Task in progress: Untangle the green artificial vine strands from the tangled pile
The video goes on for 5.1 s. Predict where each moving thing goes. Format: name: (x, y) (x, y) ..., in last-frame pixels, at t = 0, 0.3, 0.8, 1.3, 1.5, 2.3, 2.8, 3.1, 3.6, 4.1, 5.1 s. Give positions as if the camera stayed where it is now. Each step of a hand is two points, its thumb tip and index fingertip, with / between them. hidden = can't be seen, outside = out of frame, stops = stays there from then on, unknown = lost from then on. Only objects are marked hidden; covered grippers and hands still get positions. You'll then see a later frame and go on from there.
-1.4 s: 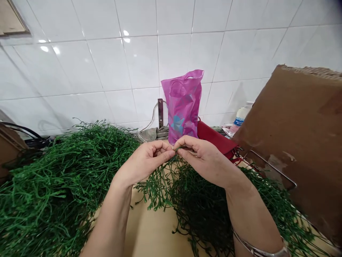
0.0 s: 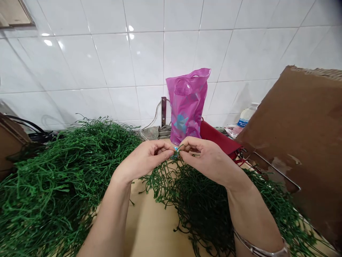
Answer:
small bunch of green artificial vine strands: (165, 174) (167, 172) (165, 176) (164, 173) (164, 174) (161, 179) (164, 172) (164, 170) (164, 171) (161, 189) (173, 172)
left hand: (176, 152)/(178, 157) (177, 153)/(176, 158) (177, 147)/(176, 151) (178, 152)/(177, 156) (178, 151)/(177, 156) (172, 145)/(169, 152) (177, 146)/(173, 151) (179, 149)/(175, 154) (181, 153)/(175, 157) (179, 176)/(170, 169) (181, 141)/(174, 146)
right hand: (181, 153)/(181, 155) (186, 145)/(183, 152) (199, 146)/(195, 153) (179, 152)/(182, 153) (181, 152)/(183, 153) (204, 158)/(201, 159) (177, 152)/(177, 155) (179, 153)/(184, 154) (179, 149)/(176, 153) (189, 165)/(187, 171) (187, 160)/(185, 157)

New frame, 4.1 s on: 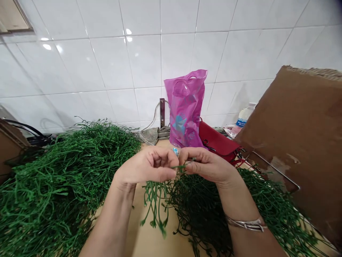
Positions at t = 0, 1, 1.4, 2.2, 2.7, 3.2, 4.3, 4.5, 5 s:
small bunch of green artificial vine strands: (159, 191) (171, 174) (165, 167) (174, 163) (176, 157) (175, 155) (178, 156) (178, 156) (180, 160)
left hand: (177, 178)/(169, 171) (179, 142)/(172, 147) (175, 138)/(171, 144) (182, 153)/(182, 152) (182, 148)/(178, 151) (179, 143)/(178, 149) (182, 146)/(179, 151) (184, 147)/(180, 152) (184, 151)/(183, 158)
right hand: (188, 167)/(186, 173) (186, 162)/(184, 159) (169, 155)/(172, 159) (187, 143)/(180, 146) (186, 143)/(186, 149) (185, 146)/(181, 147) (186, 146)/(185, 142) (190, 144)/(186, 144) (183, 152)/(182, 152)

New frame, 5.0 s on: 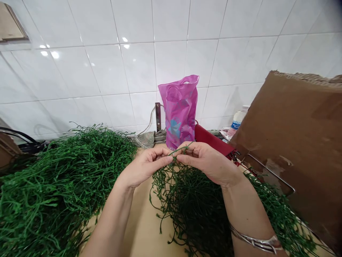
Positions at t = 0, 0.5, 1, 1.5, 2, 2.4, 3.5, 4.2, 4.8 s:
small bunch of green artificial vine strands: (172, 166) (180, 174) (167, 164) (169, 164) (170, 167) (172, 167) (159, 161) (166, 164) (167, 164)
left hand: (175, 156)/(175, 163) (182, 165)/(176, 167) (173, 152)/(169, 157) (173, 155)/(172, 157) (174, 161)/(173, 163) (175, 164)/(176, 167) (164, 150)/(162, 149) (170, 157)/(169, 156) (172, 159)/(168, 163)
right hand: (175, 157)/(174, 157) (185, 166)/(180, 163) (196, 165)/(192, 170) (173, 154)/(172, 158) (177, 161)/(174, 164) (175, 155)/(173, 165) (186, 167)/(182, 167) (172, 155)/(173, 160) (170, 158)/(170, 159)

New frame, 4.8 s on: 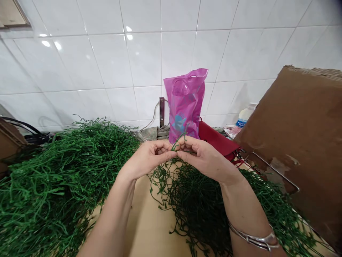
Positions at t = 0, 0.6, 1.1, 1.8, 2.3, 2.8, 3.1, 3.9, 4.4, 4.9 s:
small bunch of green artificial vine strands: (173, 158) (174, 159) (153, 176) (170, 163) (175, 156) (177, 154) (177, 150) (177, 151) (182, 151) (176, 165)
left hand: (179, 154)/(174, 158) (170, 161)/(171, 162) (164, 166)/(159, 166) (180, 144)/(174, 151) (181, 142)/(177, 147) (187, 148)/(176, 147) (182, 150)/(175, 149) (181, 150)/(167, 158) (180, 153)/(176, 160) (183, 160)/(179, 169)
right hand: (176, 152)/(176, 154) (177, 157)/(177, 166) unknown

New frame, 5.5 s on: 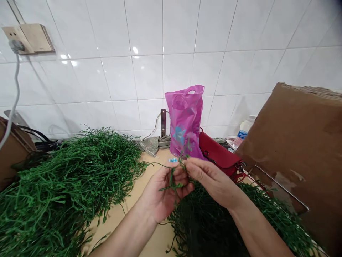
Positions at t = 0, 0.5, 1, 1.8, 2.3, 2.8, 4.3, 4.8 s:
small bunch of green artificial vine strands: (175, 177) (124, 218) (146, 195) (166, 195) (162, 196) stops
left hand: (181, 160)/(175, 174) (136, 204)/(127, 225) (153, 177)/(147, 190) (169, 191)/(169, 185) (169, 192)/(169, 197) (168, 190)/(167, 193) (163, 185)/(163, 186) (163, 185)/(163, 186)

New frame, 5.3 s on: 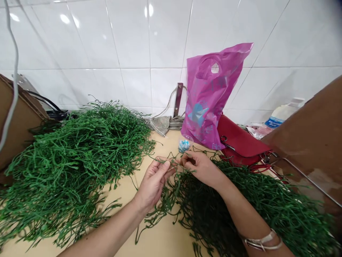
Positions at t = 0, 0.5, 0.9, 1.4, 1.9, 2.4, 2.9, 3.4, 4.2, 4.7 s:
small bunch of green artificial vine strands: (171, 181) (172, 183) (168, 186) (170, 188) (170, 189) (168, 185) (174, 181) (169, 181) (164, 190) (157, 194)
left hand: (170, 161)/(168, 163) (178, 169)/(177, 170) (176, 167)/(177, 167) (177, 168)/(178, 171) (176, 168)/(176, 171) (172, 164)/(172, 169) (174, 167)/(174, 169) (171, 163)/(171, 167) (158, 155)/(178, 157) (155, 154)/(177, 158)
right hand: (188, 164)/(185, 168) (179, 171)/(173, 168) (181, 173)/(179, 177) (177, 172)/(180, 176) (181, 176)/(183, 176) (203, 182)/(201, 184) (181, 178)/(175, 174) (178, 170)/(175, 175) (168, 183)/(171, 192) (166, 194)/(167, 200)

